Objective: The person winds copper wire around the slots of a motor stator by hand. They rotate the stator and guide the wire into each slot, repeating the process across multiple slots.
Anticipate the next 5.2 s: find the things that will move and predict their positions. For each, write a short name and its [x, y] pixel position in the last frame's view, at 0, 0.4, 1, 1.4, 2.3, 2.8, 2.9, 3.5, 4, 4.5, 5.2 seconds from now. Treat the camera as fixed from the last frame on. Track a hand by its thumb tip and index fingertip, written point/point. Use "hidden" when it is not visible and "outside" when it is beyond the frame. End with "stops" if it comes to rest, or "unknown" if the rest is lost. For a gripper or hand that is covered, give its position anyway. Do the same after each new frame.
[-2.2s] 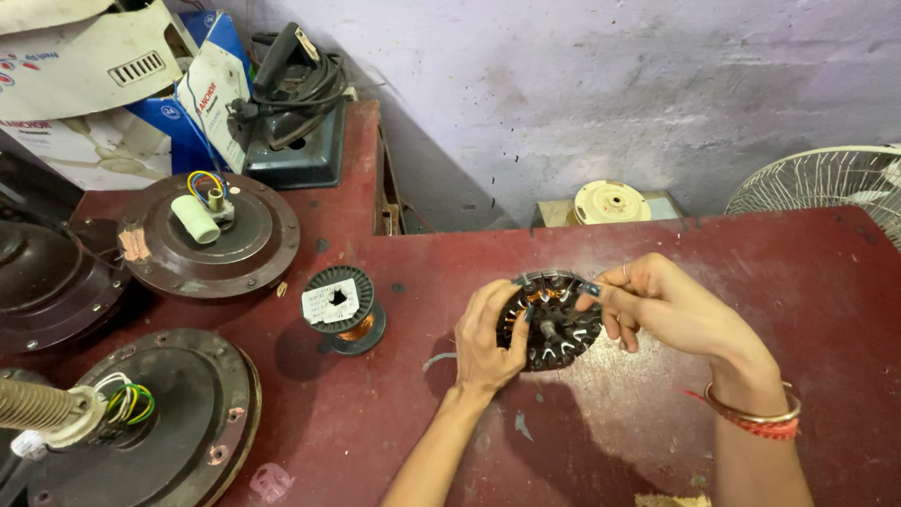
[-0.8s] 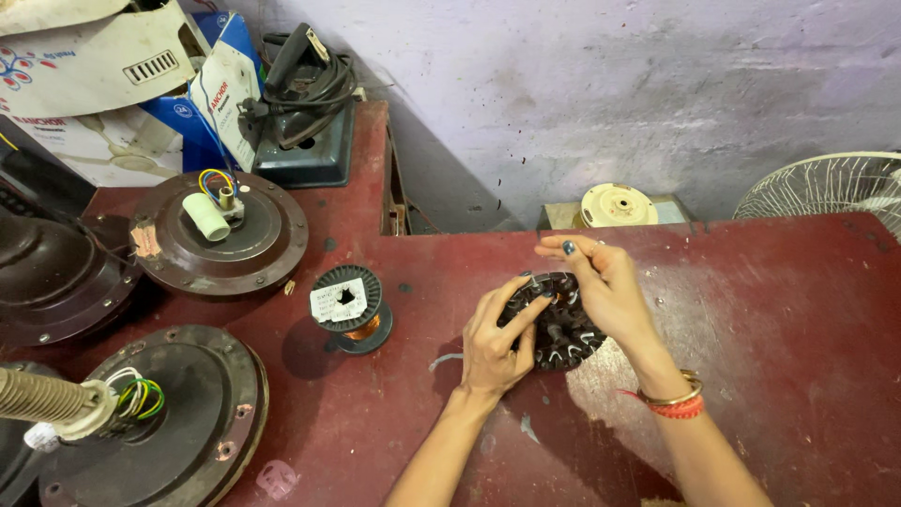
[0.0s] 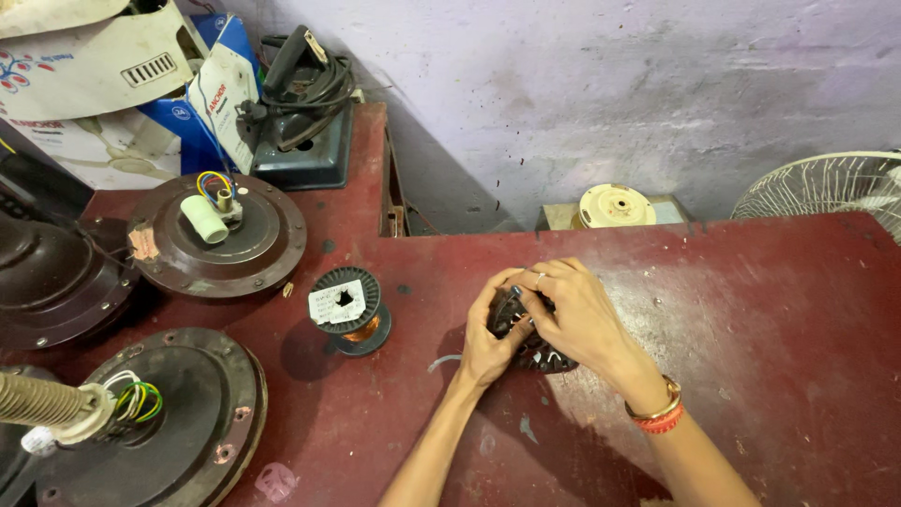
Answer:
black round motor stator: [538, 327] [541, 326] [545, 325] [548, 324] stops
left hand: [537, 321]/[522, 272] [537, 321]/[515, 274] [538, 315]/[523, 287] [535, 315]/[524, 282] [532, 313]/[514, 275] [534, 313]/[534, 293] [533, 313]/[529, 290] [530, 321]/[547, 302] [525, 323]/[545, 296] stops
right hand: [524, 293]/[519, 286] [524, 295]/[515, 282] [539, 292]/[539, 286] [540, 307]/[540, 302] [586, 312]/[588, 302] [608, 282]/[607, 276] [616, 273]/[615, 268] [621, 267]/[623, 259] [584, 254]/[577, 257] [581, 254]/[572, 260] [562, 259]/[556, 252]

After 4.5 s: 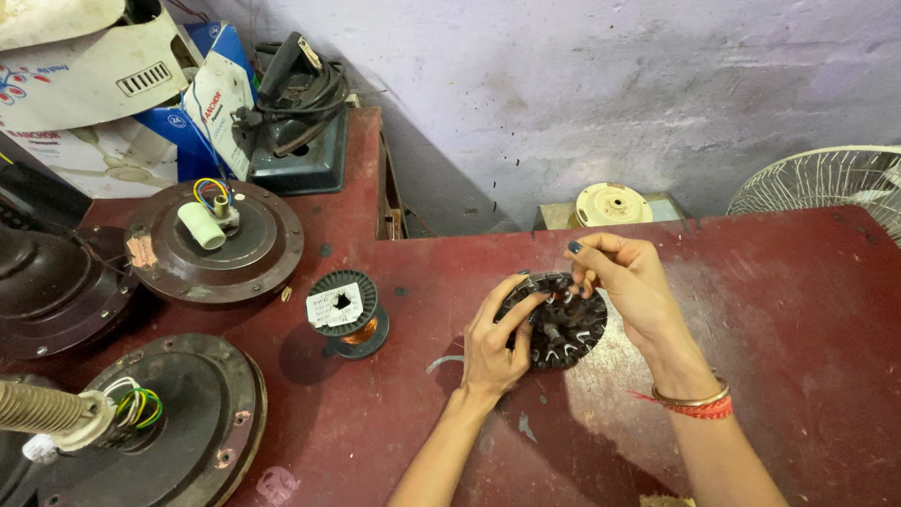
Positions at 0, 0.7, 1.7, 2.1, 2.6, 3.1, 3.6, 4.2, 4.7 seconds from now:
left hand: [523, 320]/[540, 294] [528, 314]/[543, 291] [529, 314]/[509, 271] [526, 314]/[516, 270] [528, 317]/[517, 276] [531, 317]/[514, 283] [528, 315]/[519, 282] stops
right hand: [576, 253]/[568, 259] [557, 258]/[552, 252] [535, 296]/[513, 269] [534, 295]/[508, 272] [535, 305]/[511, 274] [531, 301]/[518, 280] [551, 296]/[540, 271] stops

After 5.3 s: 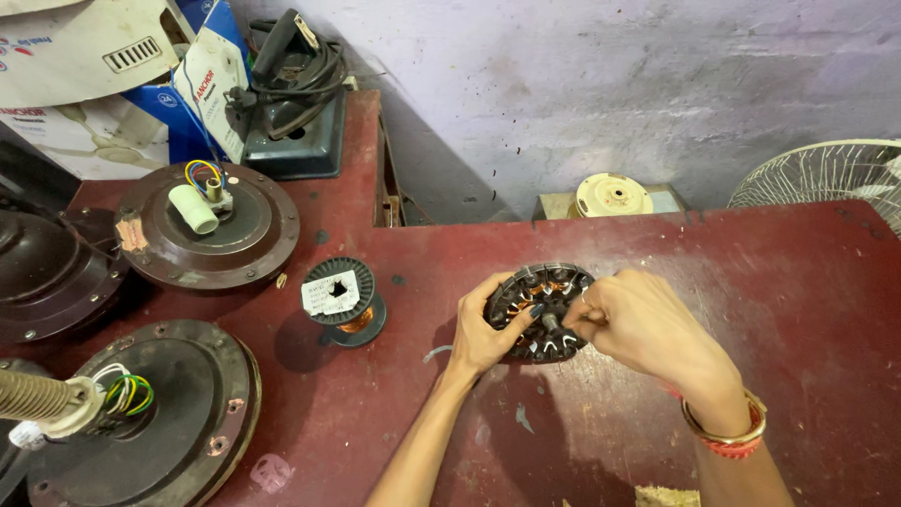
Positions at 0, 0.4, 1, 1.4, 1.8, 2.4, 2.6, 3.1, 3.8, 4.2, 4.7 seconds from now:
spool of copper wire: [343, 301] [343, 301] [343, 301] [366, 299] stops
left hand: [532, 311]/[523, 282] [534, 313]/[523, 275] [540, 309]/[521, 266] [536, 309]/[518, 265] [535, 310]/[525, 272] [536, 312]/[539, 285] stops
right hand: [579, 324]/[570, 316] [593, 369]/[579, 354] [593, 398]/[592, 386] [584, 368]/[558, 362] [593, 341]/[575, 341] [608, 281]/[580, 278] [620, 262]/[590, 265] [624, 256]/[598, 254] [604, 249]/[579, 235] [574, 248]/[547, 217] [558, 250]/[536, 223]

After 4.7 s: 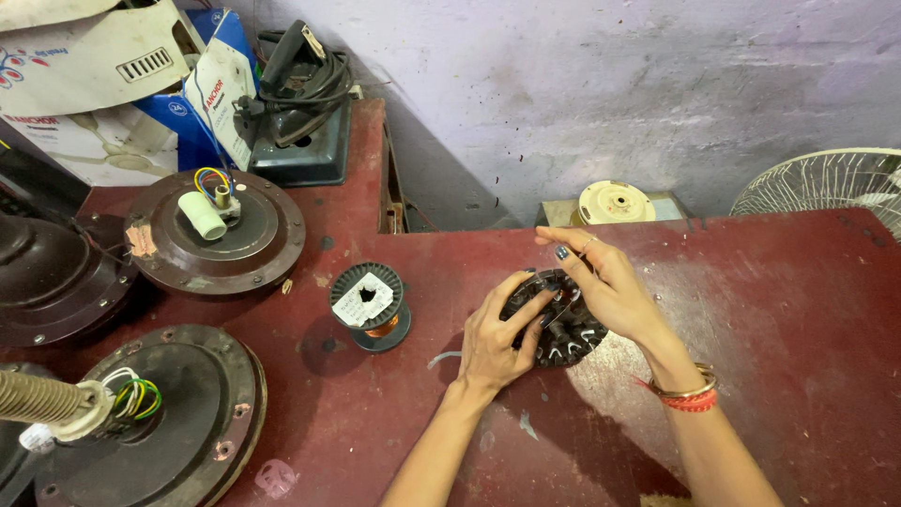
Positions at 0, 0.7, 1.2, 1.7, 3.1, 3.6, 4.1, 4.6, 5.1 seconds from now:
left hand: [540, 317]/[549, 289] [542, 318]/[526, 274] [545, 324]/[530, 276] [546, 325]/[551, 293] [546, 324]/[554, 290] [544, 326]/[558, 294] [544, 326]/[555, 291] [546, 328]/[556, 296] [544, 330]/[547, 296]
right hand: [563, 256]/[541, 229] [551, 259]/[542, 229] [571, 251]/[558, 214] [592, 267]/[577, 242] [592, 287]/[599, 278] [577, 262]/[589, 258] [569, 256]/[579, 256] [562, 257]/[570, 256] [544, 269]/[550, 266]

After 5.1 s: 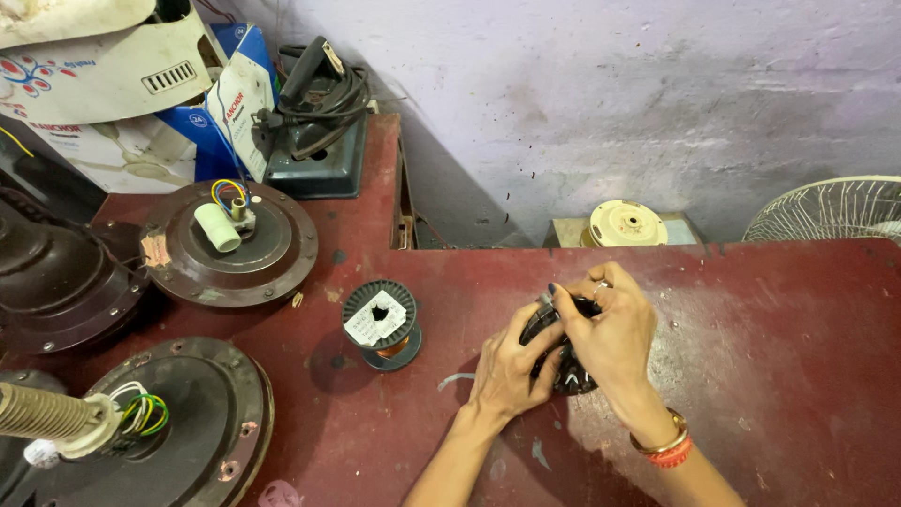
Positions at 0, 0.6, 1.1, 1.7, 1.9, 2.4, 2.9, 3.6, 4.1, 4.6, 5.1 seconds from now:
left hand: [558, 353]/[562, 319] [559, 352]/[533, 300] [556, 350]/[532, 291] [557, 349]/[542, 289] [558, 349]/[546, 290] [558, 346]/[548, 294] [560, 345]/[548, 295] [556, 347]/[554, 303] [558, 346]/[554, 303] [550, 338]/[548, 304] [549, 345]/[569, 324]
right hand: [559, 292]/[565, 288] [581, 325]/[566, 301] [562, 310]/[554, 292] [565, 318]/[551, 299] [567, 321]/[556, 305] [572, 320]/[563, 304] [585, 354]/[567, 343] [612, 356]/[590, 337] [608, 364]/[606, 372] [625, 336]/[628, 330] [627, 320]/[636, 327]

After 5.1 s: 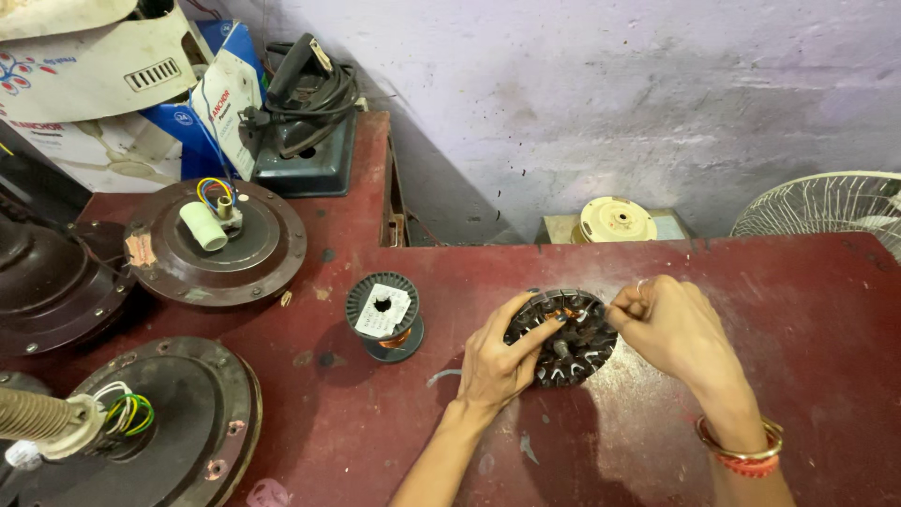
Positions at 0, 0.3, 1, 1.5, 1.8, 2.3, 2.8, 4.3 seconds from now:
spool of copper wire: [384, 317] [384, 317] [384, 317] [384, 317] [384, 317] [384, 317] [384, 317] [417, 327]
left hand: [538, 341]/[558, 319] [539, 338]/[559, 316] [540, 335]/[543, 307] [532, 337]/[526, 294] [534, 335]/[524, 293] [533, 335]/[525, 294] [537, 334]/[525, 302] [538, 329]/[538, 295]
right hand: [615, 315]/[625, 322] [610, 273]/[612, 297] [580, 295]/[552, 272] [550, 314]/[531, 284] [555, 314]/[530, 282] [540, 324]/[522, 287] [569, 334]/[575, 335] [566, 337]/[553, 338]

